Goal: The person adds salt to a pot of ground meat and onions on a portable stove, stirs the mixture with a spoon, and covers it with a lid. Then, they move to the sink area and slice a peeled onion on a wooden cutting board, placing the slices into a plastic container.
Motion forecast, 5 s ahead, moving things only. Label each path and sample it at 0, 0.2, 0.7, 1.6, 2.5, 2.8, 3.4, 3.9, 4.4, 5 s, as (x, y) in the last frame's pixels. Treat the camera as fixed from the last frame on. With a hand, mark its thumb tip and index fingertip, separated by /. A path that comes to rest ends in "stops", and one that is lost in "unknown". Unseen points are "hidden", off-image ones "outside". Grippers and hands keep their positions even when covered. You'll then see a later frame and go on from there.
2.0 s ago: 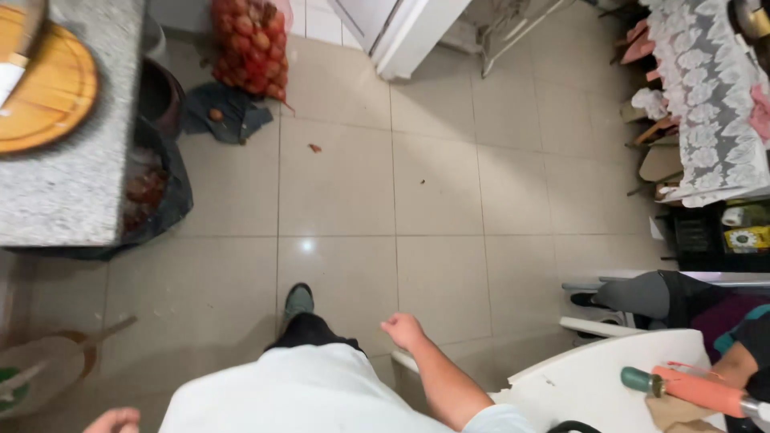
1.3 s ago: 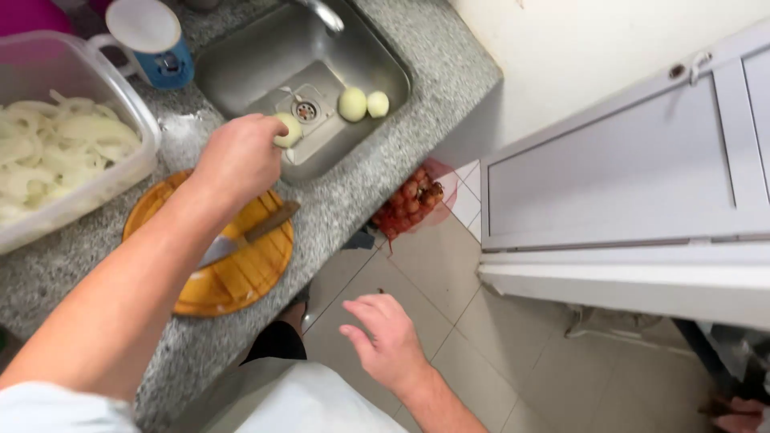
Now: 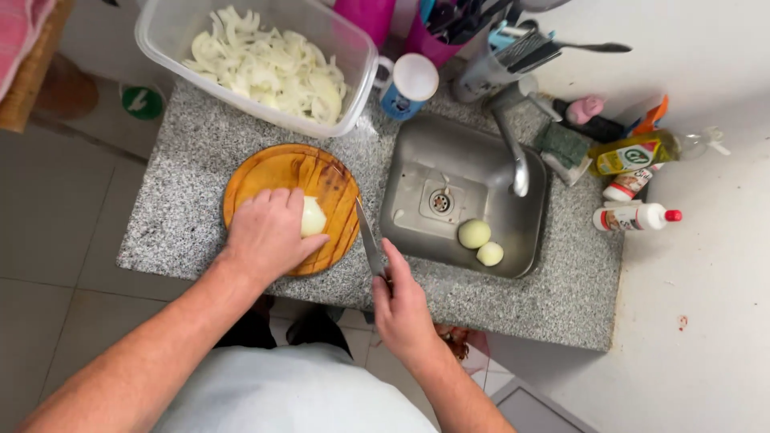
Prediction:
wooden-handled kitchen knife: (374, 250) (335, 226) (330, 221) (328, 223) (324, 218) (325, 215) (320, 215) (327, 214) (323, 219) (317, 214)
left hand: (330, 240)/(295, 206) (310, 237)/(312, 200) (313, 233)/(318, 203) (313, 233)/(317, 206) (311, 233)/(318, 205) (311, 231)/(316, 205) (310, 231)/(314, 205) stops
right hand: (379, 281)/(384, 243) (354, 268)/(340, 234) (352, 268)/(334, 226) (351, 271)/(333, 231) (346, 269)/(327, 229) (342, 264)/(325, 225) (338, 260)/(320, 223) (347, 268)/(328, 228) (336, 265)/(319, 226) (338, 264)/(317, 224)

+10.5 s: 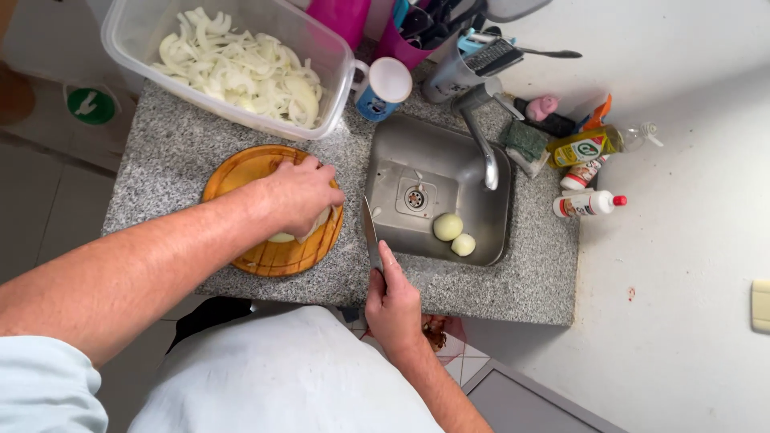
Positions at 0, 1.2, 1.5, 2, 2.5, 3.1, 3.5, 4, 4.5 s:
wooden-handled kitchen knife: (373, 243) (364, 223) (307, 222) (289, 228) (286, 224) (289, 226) stops
bunch of onion slices: (316, 214) (286, 86) (281, 83) stops
left hand: (300, 219)/(336, 206) (279, 83)/(282, 56) (263, 219)/(266, 207) (279, 226)/(280, 213) (278, 228)/(280, 215) (275, 230)/(279, 217) stops
right hand: (377, 274)/(381, 242) (362, 264)/(371, 223) (328, 273)/(313, 236) (318, 277)/(297, 242) (312, 269)/(292, 237) (317, 272)/(297, 241) (317, 274)/(298, 243) (306, 263)/(287, 234) (313, 273)/(293, 243)

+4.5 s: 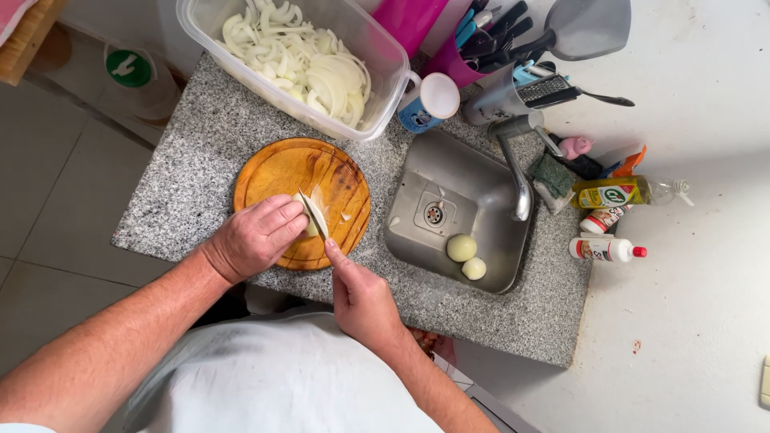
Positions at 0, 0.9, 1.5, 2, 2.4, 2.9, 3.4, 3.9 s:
wooden-handled kitchen knife: (320, 229) (328, 227) (322, 233) (317, 233) (321, 239) (330, 238) (325, 249) (316, 234)
left hand: (304, 228)/(311, 216) (306, 226)/(309, 210) (295, 232)/(303, 218) (299, 236)/(304, 218) (296, 238)/(301, 222) (322, 226)/(325, 215) (295, 239)/(326, 214) (292, 228)/(302, 220)
right hand: (336, 276)/(324, 243) (343, 276)/(330, 241) (348, 279)/(326, 249) (331, 271)/(314, 240) (346, 290)/(325, 257) (362, 283)/(333, 252) (362, 308)/(343, 273) (346, 282)/(324, 249)

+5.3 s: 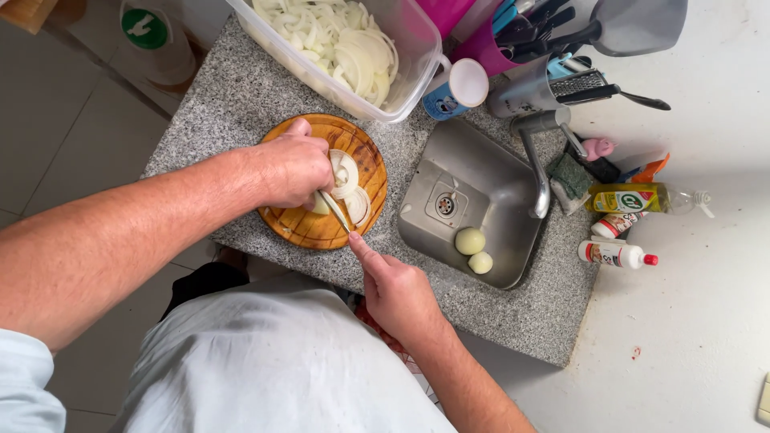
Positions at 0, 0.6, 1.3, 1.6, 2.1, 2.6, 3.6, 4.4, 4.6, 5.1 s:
wooden-handled kitchen knife: (342, 220) (331, 213) (337, 212) (359, 227) (337, 220) (334, 214) (327, 209) (331, 206) (329, 205) (323, 204)
left hand: (311, 210)/(316, 199) (309, 210)/(313, 195) (304, 205)/(319, 181) (306, 207)/(323, 177) (310, 208)/(311, 200) stops
right hand: (370, 270)/(350, 236) (354, 256)/(335, 224) (359, 252)/(338, 224) (393, 280)/(371, 249) (369, 269)/(345, 236) (361, 260)/(338, 227) (346, 250)/(331, 216) (350, 247)/(333, 216) (353, 253)/(334, 222) (349, 252)/(330, 222)

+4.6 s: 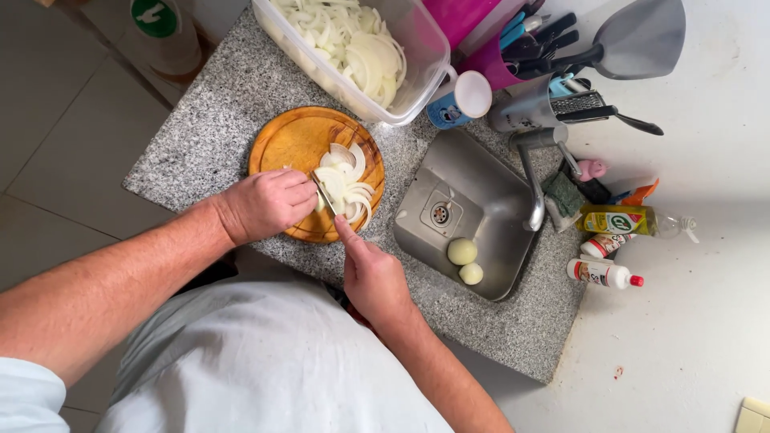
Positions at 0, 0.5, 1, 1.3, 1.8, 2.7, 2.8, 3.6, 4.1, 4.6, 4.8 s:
round wooden cutting board: (316, 174) (316, 174) (316, 174) (316, 174) (317, 175) (305, 184) (301, 190) (350, 81) (352, 122) stops
wooden-handled kitchen knife: (330, 203) (324, 202) (321, 202) (324, 210) (416, 237) (379, 219) (372, 227) (428, 167) (435, 196) (443, 191) (443, 193)
pile of onion slices: (344, 182) (344, 182) (344, 182) (344, 182) (344, 182) (344, 182) (344, 182) (387, 20) outside stops
left hand: (315, 200)/(312, 199) (315, 200)/(312, 199) (316, 200)/(311, 201) (299, 200)/(315, 191) (293, 188)/(273, 137) (250, 133)/(256, 111) (244, 129)/(257, 116) (393, 125)/(400, 125) (403, 84)/(425, 84) (377, 57)/(383, 50) (407, 152)/(405, 156)
right hand: (349, 253)/(333, 220) (346, 251)/(329, 220) (343, 249)/(326, 218) (347, 252)/(325, 221) (407, 265)/(417, 253) (351, 227)/(370, 232) (343, 238)/(355, 230) (383, 162)/(406, 173) (392, 189)/(415, 203) (397, 187)/(424, 199) (396, 190)/(422, 208)

